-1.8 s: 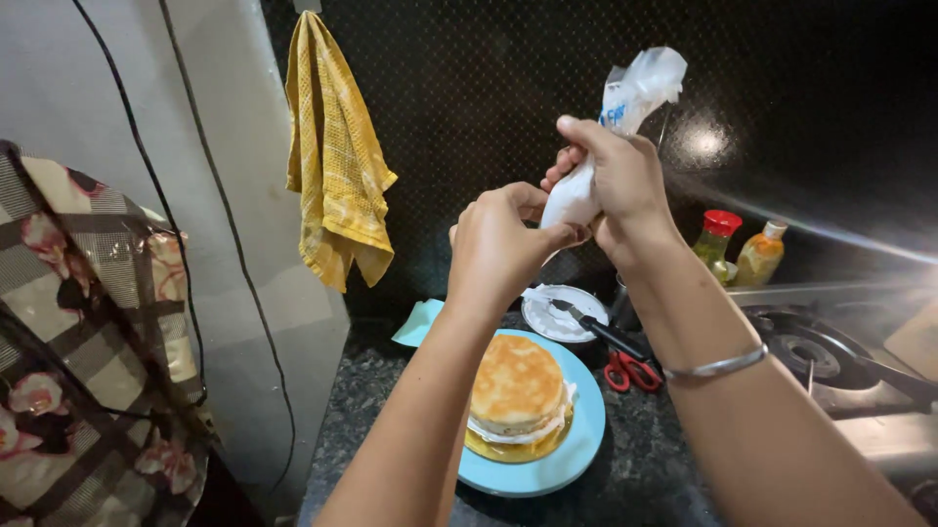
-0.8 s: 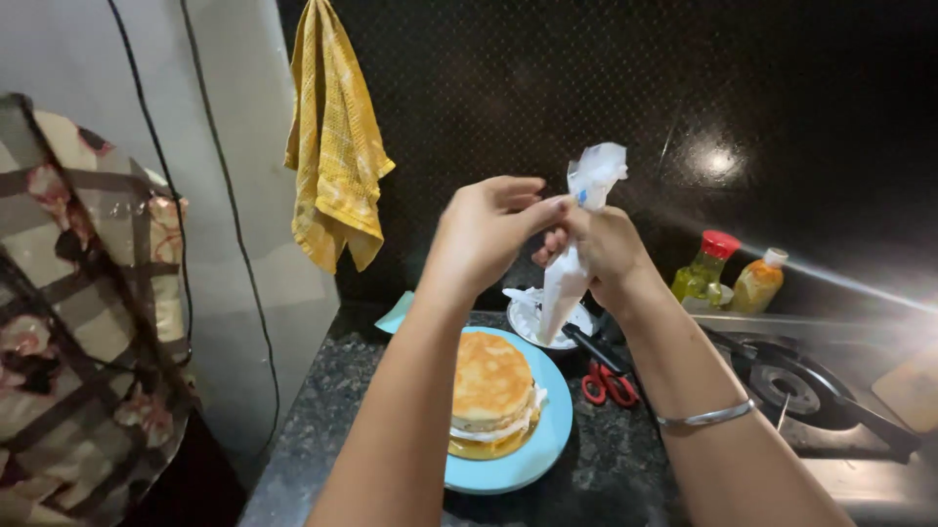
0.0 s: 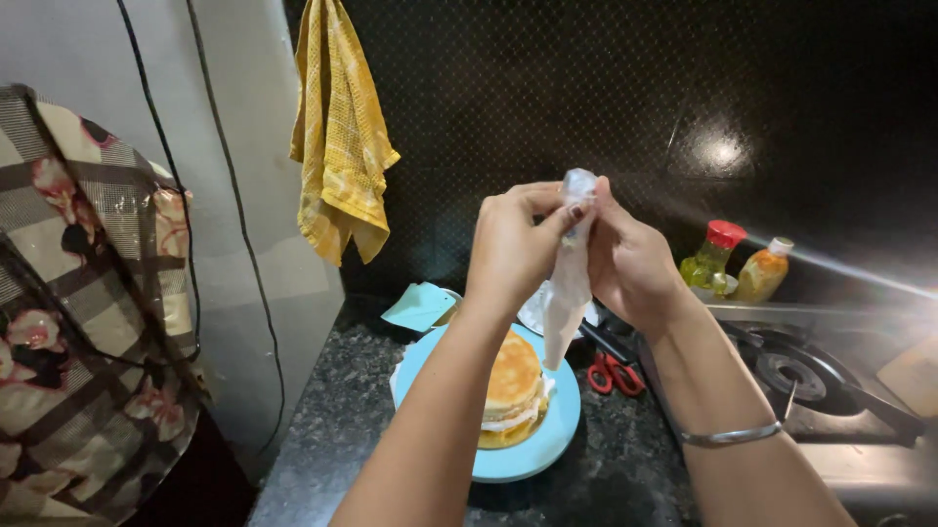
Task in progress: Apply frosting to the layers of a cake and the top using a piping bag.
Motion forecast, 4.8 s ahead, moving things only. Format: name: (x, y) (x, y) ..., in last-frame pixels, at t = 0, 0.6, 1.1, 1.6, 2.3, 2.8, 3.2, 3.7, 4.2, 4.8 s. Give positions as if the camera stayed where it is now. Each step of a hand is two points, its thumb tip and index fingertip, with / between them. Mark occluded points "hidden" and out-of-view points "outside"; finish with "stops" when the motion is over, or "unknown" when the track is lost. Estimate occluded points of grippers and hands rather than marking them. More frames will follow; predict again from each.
white piping bag: (570, 263) (544, 290) (516, 293) (523, 311) (525, 324) (600, 349) (602, 375) (600, 385) stops
left hand: (580, 205)/(575, 195) (540, 234)/(540, 223) (520, 225)/(523, 224) (528, 251)/(533, 246) (543, 276)/(545, 267) (424, 283)/(418, 285) (393, 319)/(408, 346) (396, 320)/(409, 342) (405, 311)/(409, 339) (406, 299)/(420, 316)
right hand: (609, 182)/(560, 195) (578, 207)/(536, 225) (541, 218)/(514, 247) (529, 263)/(513, 291) (516, 305)/(508, 294) (601, 307)/(596, 340) (606, 339)/(598, 367) (608, 348)/(600, 376) stops

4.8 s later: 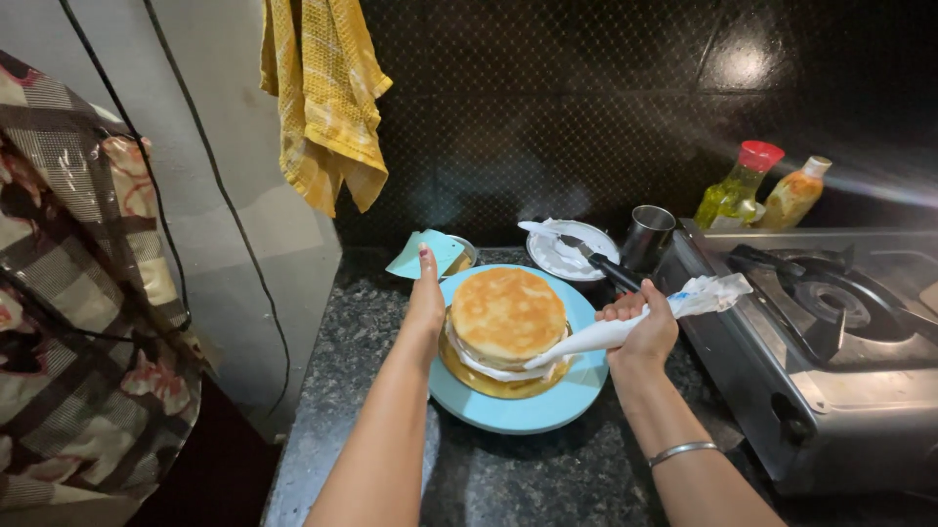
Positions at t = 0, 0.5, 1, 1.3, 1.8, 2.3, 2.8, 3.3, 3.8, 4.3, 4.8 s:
white piping bag: (639, 321) (640, 314) (643, 304) (648, 297) (649, 289) (646, 283) (646, 280) (644, 276) stops
round layer cake on gold board: (506, 326) (503, 323) (505, 319) (507, 318) (509, 314) (508, 308) stops
left hand: (423, 247)/(435, 265) (422, 252)/(444, 262) (423, 249)/(438, 259) (428, 249)/(434, 268) (424, 247)/(429, 272) (424, 246)/(423, 270) (422, 245)/(415, 266) (421, 245)/(417, 269) (426, 241)/(421, 267) (429, 247)/(428, 261) (433, 246)/(427, 260)
right hand: (650, 283)/(644, 315) (651, 276)/(644, 309) (656, 269)/(648, 300) (656, 263)/(647, 294) (654, 255)/(648, 287) (651, 250)/(644, 279) (649, 244)/(644, 275) stops

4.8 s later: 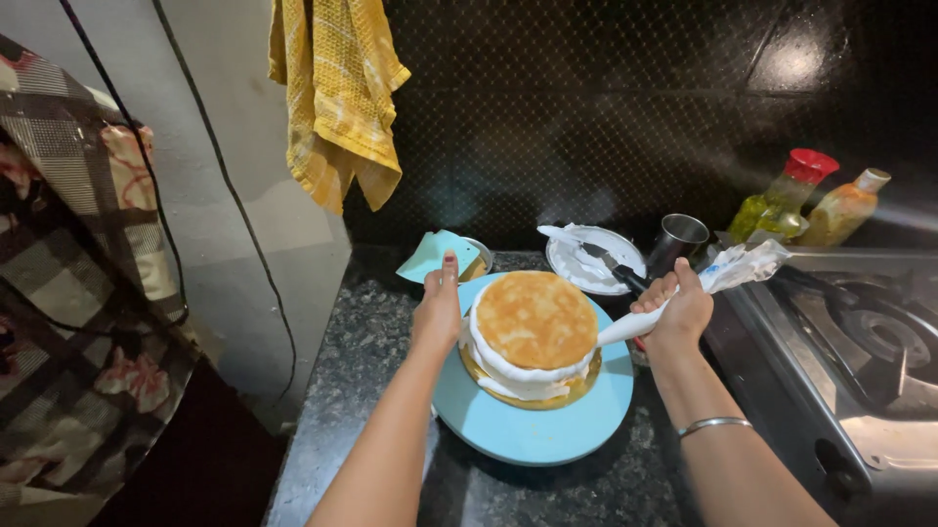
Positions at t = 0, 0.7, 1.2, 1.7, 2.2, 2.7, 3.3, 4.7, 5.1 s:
white piping bag: (682, 294) (684, 290) (684, 288) (684, 287) (684, 284) (681, 285) (678, 280) (621, 310) (630, 329)
light blue cake turntable: (532, 372) (534, 372) (535, 373) (533, 373) (536, 370) (535, 372) (534, 373) (529, 395) (529, 395)
round layer cake on gold board: (533, 332) (537, 333) (540, 339) (540, 342) (543, 342) (541, 345) (539, 349) (540, 384) (540, 384)
left hand: (447, 257)/(440, 269) (461, 260)/(441, 280) (456, 259)/(441, 277) (455, 262)/(448, 278) (464, 259)/(449, 272) (467, 256)/(450, 272) (464, 250)/(456, 262) (641, 223)/(639, 250) (643, 241)/(641, 293)
right hand: (683, 258)/(676, 292) (687, 252)/(682, 290) (687, 249)/(682, 286) (683, 249)/(680, 285) (682, 248)/(681, 285) (679, 246)/(679, 284) (671, 243)/(676, 283) (578, 296)/(574, 321) (621, 318)/(575, 316)

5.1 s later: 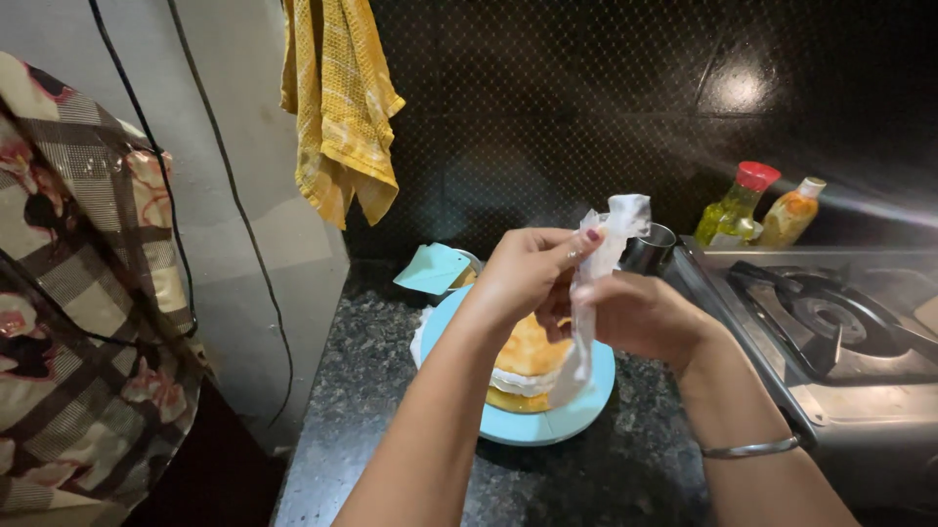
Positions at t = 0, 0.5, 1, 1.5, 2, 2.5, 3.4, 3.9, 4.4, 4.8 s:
white piping bag: (589, 297) (571, 289) (551, 288) (570, 271) (659, 267) (680, 310) (674, 337) (665, 329) (659, 319) (655, 314)
round layer cake on gold board: (529, 347) (529, 347) (529, 347) (529, 347) (529, 347) (515, 343) stops
left hand: (596, 229)/(598, 270) (562, 222)/(583, 237) (538, 225)/(572, 204) (576, 205)/(609, 196) (535, 215)/(543, 210) (423, 277)/(435, 302) (424, 274)/(426, 280) (433, 274)/(435, 284) (452, 273)/(442, 281) (456, 274)/(445, 283)
right hand: (582, 288)/(548, 290) (585, 230)/(552, 249) (549, 249)/(539, 296) (544, 301)/(534, 322) (612, 262)/(619, 291) (670, 287)/(657, 319) (666, 311)/(652, 342) (656, 304)/(638, 336) (643, 297)/(630, 328) (637, 292)/(624, 324)

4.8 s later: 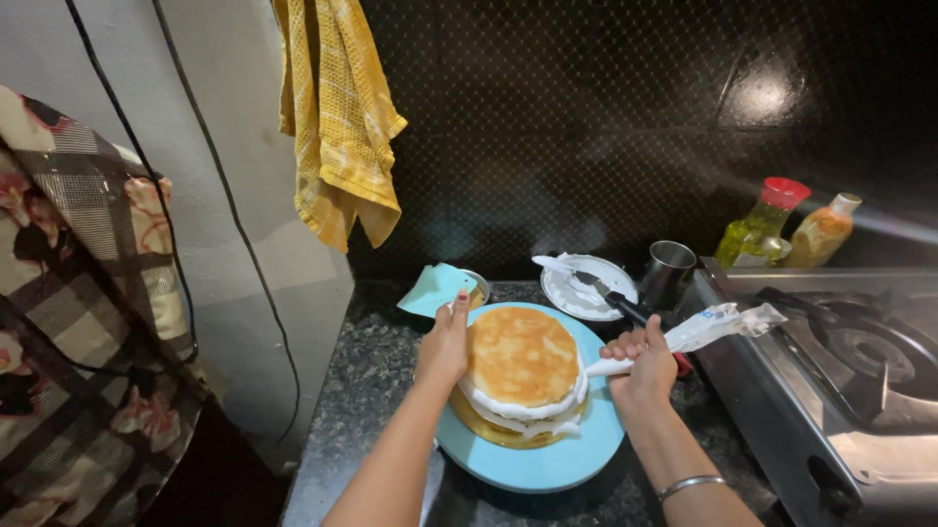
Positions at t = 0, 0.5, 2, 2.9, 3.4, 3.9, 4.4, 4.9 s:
white piping bag: (680, 340) (673, 332) (657, 308) (640, 296) (651, 282) (663, 258) (588, 264) (564, 278)
left hand: (461, 296)/(452, 303) (461, 295)/(450, 301) (451, 292)/(440, 298) (461, 289)/(456, 293) (457, 268)/(461, 277) (509, 243)/(504, 264) (592, 240)/(593, 246) (563, 241)/(572, 253)
right hand: (659, 315)/(645, 350) (654, 310)/(641, 344) (639, 294)/(628, 331) (622, 285)/(617, 323) (633, 268)/(625, 305) (639, 244)/(625, 275) (580, 297)/(563, 299) (569, 307)/(565, 333)

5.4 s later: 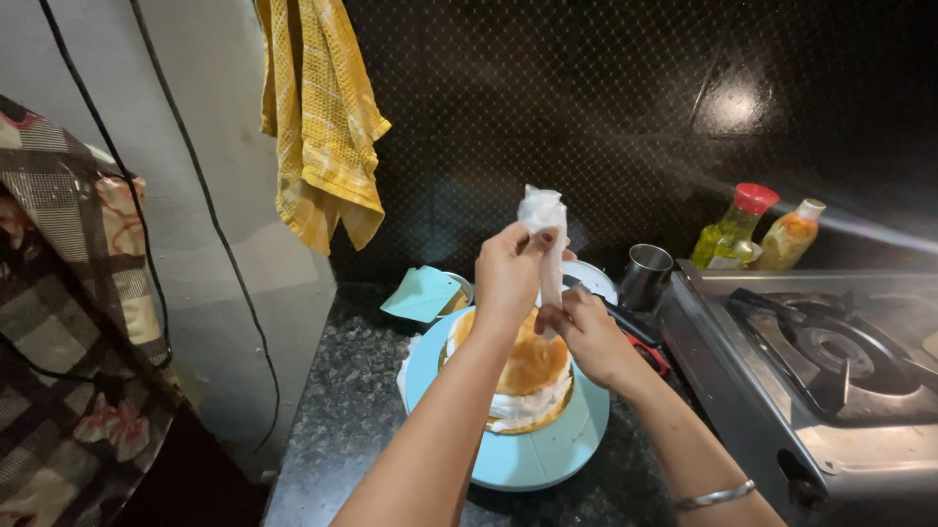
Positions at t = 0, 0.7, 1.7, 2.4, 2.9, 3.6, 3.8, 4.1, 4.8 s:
white piping bag: (550, 263) (666, 316) (636, 315) (650, 273) (558, 288) (620, 184) (625, 153) (627, 135) (641, 115)
left hand: (547, 231)/(557, 236) (451, 273)/(448, 288) (413, 315)/(422, 327) (420, 287)/(429, 297) (423, 285)/(431, 297) (462, 221)/(466, 239) (488, 197)/(490, 219) (550, 160)/(536, 180) (653, 108)/(647, 115)
right hand: (546, 311)/(544, 329) (601, 368)/(605, 367) (579, 373)/(583, 368) (599, 319)/(595, 325) (541, 336)/(545, 330) (568, 226)/(554, 252) (570, 203)/(564, 225) (582, 187)/(580, 186) (632, 152)/(624, 148)

